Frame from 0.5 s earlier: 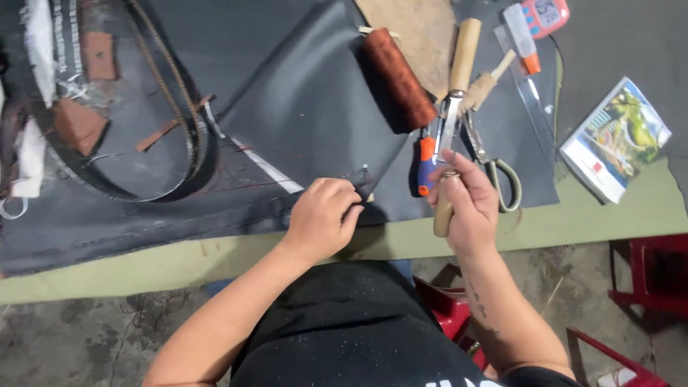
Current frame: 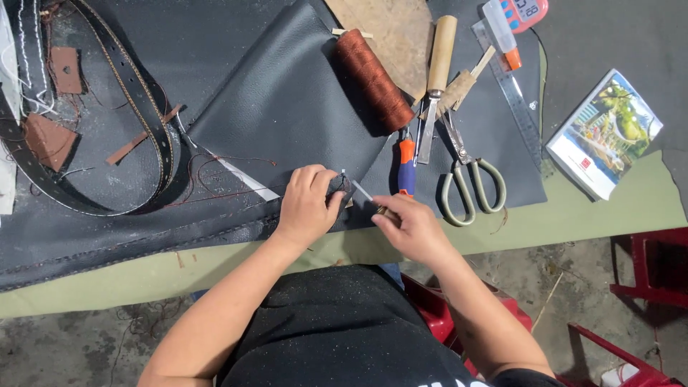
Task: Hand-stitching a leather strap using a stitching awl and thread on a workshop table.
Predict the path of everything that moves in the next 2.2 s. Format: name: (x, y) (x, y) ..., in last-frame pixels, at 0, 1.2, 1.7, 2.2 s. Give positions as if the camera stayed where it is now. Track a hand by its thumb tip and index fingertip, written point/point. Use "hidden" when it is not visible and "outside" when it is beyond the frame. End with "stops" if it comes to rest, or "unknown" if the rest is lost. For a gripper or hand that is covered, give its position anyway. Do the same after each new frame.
wooden-handled stitching awl: (378, 207) (591, 179) (648, 162) outside
strand of brown thread: (224, 191) (440, 158) (427, 190) (419, 211)
right hand: (376, 217)/(373, 199) (611, 165)/(619, 166) unknown

